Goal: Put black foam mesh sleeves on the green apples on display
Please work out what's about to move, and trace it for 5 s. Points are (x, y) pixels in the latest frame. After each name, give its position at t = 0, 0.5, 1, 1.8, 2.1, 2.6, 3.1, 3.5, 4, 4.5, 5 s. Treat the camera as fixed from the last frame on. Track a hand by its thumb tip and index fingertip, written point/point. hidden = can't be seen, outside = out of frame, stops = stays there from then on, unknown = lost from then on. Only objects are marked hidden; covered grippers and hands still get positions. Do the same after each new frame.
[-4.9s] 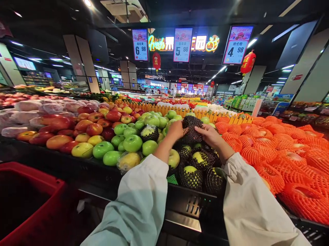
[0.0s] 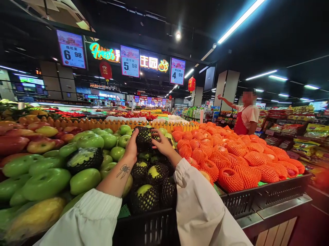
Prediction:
black foam mesh sleeve: (144, 139) (151, 137) (155, 137) (155, 136) (154, 136) (151, 135) (148, 137) (146, 138) (152, 137) stops
green apple: (144, 139) (151, 138) (155, 137) (155, 137) (154, 137) (151, 135) (148, 136) (145, 136) (152, 136) (155, 138) (154, 138)
left hand: (139, 129)/(145, 131) (152, 133)/(149, 133) (144, 132)/(141, 132) (146, 132)/(145, 135) (145, 132)/(143, 134) (151, 132)/(151, 134) unknown
right hand: (150, 141)/(149, 132) (150, 145)/(156, 128) (153, 137)/(163, 129) (156, 136)/(162, 130) (152, 138)/(160, 131) (149, 142)/(157, 128) (156, 138)/(157, 128) (143, 153)/(150, 126) (148, 145)/(155, 127) (150, 136)/(153, 132) (153, 135)/(153, 129)

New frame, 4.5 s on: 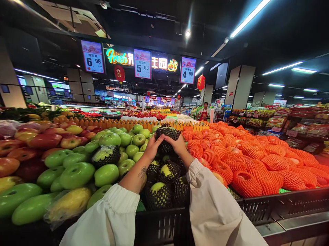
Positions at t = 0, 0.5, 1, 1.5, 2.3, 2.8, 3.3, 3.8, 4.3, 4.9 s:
black foam mesh sleeve: (167, 138) (166, 138) (165, 136) (164, 136) (162, 136) (181, 129) (173, 131) (166, 131) (125, 116) (139, 117)
green apple: (167, 138) (166, 137) (165, 135) (164, 134) (162, 134) (181, 129) (174, 129) (165, 130) (124, 112) (140, 115)
left hand: (166, 134)/(166, 134) (172, 141)/(169, 134) (173, 147)/(170, 137) (173, 146)/(169, 137) (173, 146)/(169, 135) (66, 114)/(32, 103) (143, 122)/(141, 125) (175, 132)/(167, 129) (134, 117)/(106, 102) (146, 120)/(133, 109)
right hand: (163, 136)/(165, 131) (166, 135)/(165, 129) (162, 139)/(162, 128) (161, 140)/(161, 129) (159, 142)/(161, 132) (177, 126)/(181, 125) (164, 136)/(177, 125) (163, 140)/(170, 124) (162, 144)/(173, 127) (164, 150)/(171, 140)

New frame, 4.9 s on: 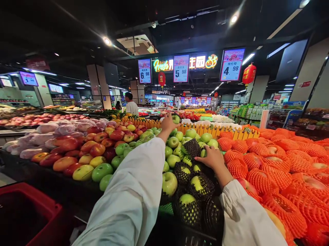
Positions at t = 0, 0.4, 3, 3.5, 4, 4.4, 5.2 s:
black foam mesh sleeve: (175, 122) (170, 131) (168, 133) stops
green apple: (175, 120) (170, 130) (168, 132) stops
black foam mesh sleeve: hidden hidden hidden hidden (36, 131) (191, 131) (197, 141)
left hand: (181, 124)/(170, 113) (174, 134)/(166, 126) unknown
right hand: (196, 158)/(205, 147) (196, 157)/(204, 148) (196, 156)/(203, 146) (195, 156)/(202, 146) (195, 157)/(202, 146) (197, 149)/(204, 143) (210, 140)/(210, 137)

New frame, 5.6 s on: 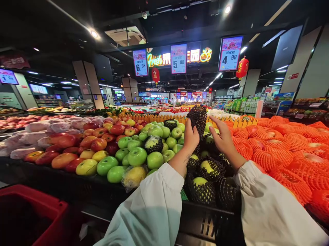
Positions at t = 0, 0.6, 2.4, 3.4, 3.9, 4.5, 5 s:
black foam mesh sleeve: (197, 120) (205, 125) (210, 131) (204, 135) (206, 135) (209, 133) (209, 133)
green apple: hidden hidden hidden (183, 124) (195, 128) (198, 127) (200, 128)
left hand: (195, 128)/(194, 117) (201, 129)/(199, 123) (192, 146)/(185, 141) (174, 122)/(182, 122) (185, 119)/(190, 125) (193, 121)/(196, 122) (201, 125)/(202, 123)
right hand: (210, 127)/(208, 117) (208, 128)/(214, 121) (212, 131)/(214, 138) (198, 141)/(197, 135) (196, 143)/(195, 129) (202, 135)/(201, 128) (201, 137)/(200, 130)

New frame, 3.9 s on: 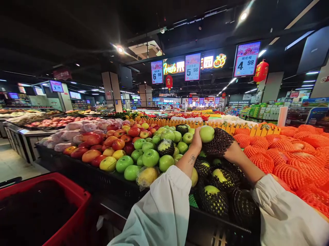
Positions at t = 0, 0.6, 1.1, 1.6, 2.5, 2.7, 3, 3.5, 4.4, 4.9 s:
black foam mesh sleeve: (219, 142) (222, 140) (223, 140) (219, 140) (226, 139) (225, 139) (226, 138) (227, 137) (225, 137) (220, 137)
green apple: (207, 134) (210, 133) (212, 135) (212, 137) (225, 138) (225, 138) (226, 138) (227, 138) (225, 138) (220, 138)
left hand: (197, 124)/(202, 131) (205, 127)/(208, 128) (214, 132)/(214, 129) (217, 132)/(214, 131) (221, 133)/(213, 137) (218, 129)/(211, 135) (221, 132)/(209, 134) (224, 139)/(217, 139) (222, 133)/(216, 141) (214, 128)/(217, 134)
right hand: (208, 149)/(207, 135) (214, 142)/(214, 135) (213, 143)/(213, 136) (214, 145)/(217, 141) (223, 141)/(227, 137) (222, 142)/(227, 138) (218, 142)/(226, 137) (221, 139)/(229, 136) (222, 141)/(222, 135) (217, 143)/(219, 135)

